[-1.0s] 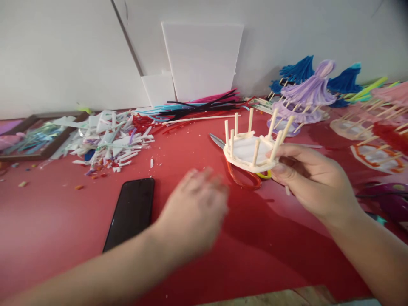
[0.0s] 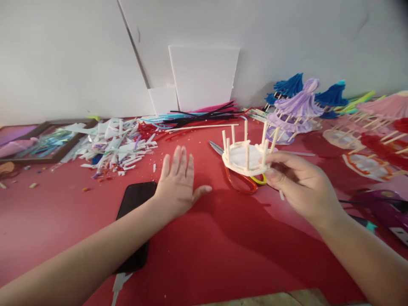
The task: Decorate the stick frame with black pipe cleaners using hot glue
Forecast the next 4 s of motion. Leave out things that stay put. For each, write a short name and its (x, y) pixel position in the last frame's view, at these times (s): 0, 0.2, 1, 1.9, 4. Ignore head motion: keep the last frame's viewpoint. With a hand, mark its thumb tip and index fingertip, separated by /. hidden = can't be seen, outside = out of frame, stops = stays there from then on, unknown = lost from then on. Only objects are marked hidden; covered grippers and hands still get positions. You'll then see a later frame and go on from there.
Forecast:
round cream stick frame wrapped with pipe cleaner: (245, 156) (240, 163) (223, 176) (219, 174) (207, 163)
pink hot glue gun: (268, 156) (268, 156) (268, 156) (268, 156) (286, 202)
right hand: (261, 169)/(260, 165) (255, 178)/(252, 175) (239, 197)/(231, 194) (245, 197)/(240, 196) (263, 193)/(255, 184)

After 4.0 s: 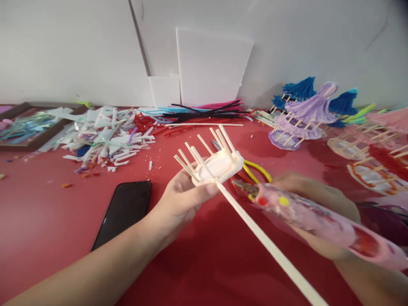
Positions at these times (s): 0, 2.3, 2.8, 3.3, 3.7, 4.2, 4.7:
round cream stick frame wrapped with pipe cleaner: (216, 166) (217, 168) (222, 171) (219, 173) (209, 169) (216, 173) (220, 180)
pink hot glue gun: (316, 221) hidden (310, 167) (284, 162) stops
left hand: (221, 184)/(219, 155) (224, 189)/(211, 149) (229, 197)/(215, 153) (231, 201)/(210, 158) (225, 189)/(201, 156) (231, 197)/(208, 160) (232, 204)/(212, 165)

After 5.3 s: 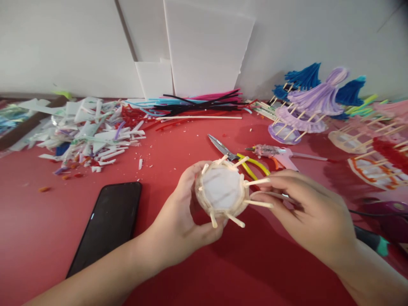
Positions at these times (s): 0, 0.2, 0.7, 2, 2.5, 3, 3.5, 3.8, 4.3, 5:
round cream stick frame wrapped with pipe cleaner: (222, 188) (224, 190) (230, 197) (225, 184) (226, 187) (226, 189) (230, 193) (232, 198) (224, 186) (242, 169)
left hand: (228, 219)/(215, 167) (229, 223)/(217, 169) (228, 237)/(221, 168) (241, 221)/(212, 162) (243, 225)/(223, 166) (241, 224)/(219, 163) (244, 233)/(227, 176) (247, 239)/(231, 181) (240, 225)/(219, 166) (213, 178)/(212, 180)
right hand: (258, 191)/(255, 188) (259, 195)/(254, 183) (260, 206)/(256, 200) (262, 200)/(252, 203) (249, 206)/(245, 214) (256, 207)/(256, 216) (268, 210)/(253, 213) (271, 214)/(261, 222) (248, 218)/(242, 207) (255, 200)/(252, 194)

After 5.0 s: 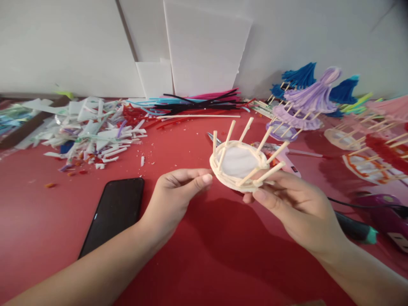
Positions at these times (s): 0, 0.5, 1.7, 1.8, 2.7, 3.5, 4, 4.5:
round cream stick frame wrapped with pipe cleaner: (239, 163) (241, 161) (195, 173) (188, 175) (164, 160) (125, 147) (132, 152) (140, 157)
scissors with yellow and red handles: (212, 138) (212, 138) (212, 138) (212, 138) (232, 156) (219, 195) stops
left hand: (212, 172)/(211, 174) (210, 171)/(208, 175) (205, 209)/(180, 145) (200, 204)/(179, 149) (188, 184)/(150, 145) (160, 167)/(107, 131) unknown
right hand: (252, 191)/(248, 186) (254, 190)/(252, 184) (210, 203)/(202, 191) (204, 204)/(196, 194) (246, 177)/(241, 164) (216, 219)/(235, 220) (212, 223)/(237, 223) (215, 219)/(243, 219)

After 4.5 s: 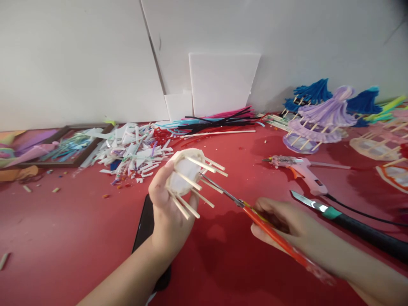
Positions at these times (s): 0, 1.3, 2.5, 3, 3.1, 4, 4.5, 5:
round cream stick frame wrapped with pipe cleaner: (186, 173) (181, 168) (214, 183) (224, 193) (224, 192) (218, 188) (221, 192) (214, 184)
scissors with yellow and red handles: (247, 207) (249, 211) (244, 181) stops
left hand: (198, 186)/(175, 162) (204, 184)/(172, 158) (227, 211)/(203, 166) (238, 220)/(218, 176) (239, 219)/(219, 176) (234, 210)/(212, 173) (234, 218)/(215, 177) (230, 210)/(204, 167)
right hand: (245, 227)/(272, 229) (241, 230)/(272, 236) (258, 210)/(249, 209) (249, 208)/(242, 209) (248, 208)/(243, 211) (247, 219)/(235, 204) (245, 212)/(227, 214) (250, 219)/(239, 217)

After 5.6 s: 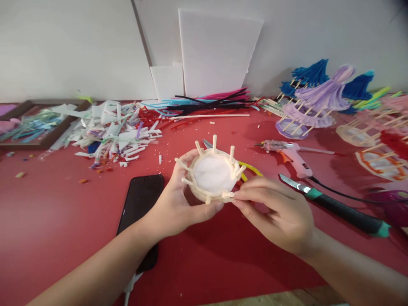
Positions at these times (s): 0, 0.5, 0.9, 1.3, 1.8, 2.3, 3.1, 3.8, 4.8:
round cream stick frame wrapped with pipe cleaner: (212, 173) (212, 178) (217, 184) (220, 182) (221, 183) (219, 197) (220, 195) (223, 187) (224, 206)
left hand: (226, 201)/(209, 153) (226, 205)/(209, 153) (227, 216)/(216, 159) (223, 212)/(216, 156) (224, 215)/(220, 164) (220, 228)/(221, 181) (222, 227)/(223, 180) (221, 218)/(224, 169) (212, 244)/(230, 187)
right hand: (239, 198)/(233, 201) (235, 197)/(239, 194) (243, 196)/(249, 189) (244, 199)/(255, 194) (254, 189)/(246, 187) (243, 215)/(231, 217) (244, 208)/(239, 212) (249, 220)/(248, 210) (255, 223)/(249, 222)

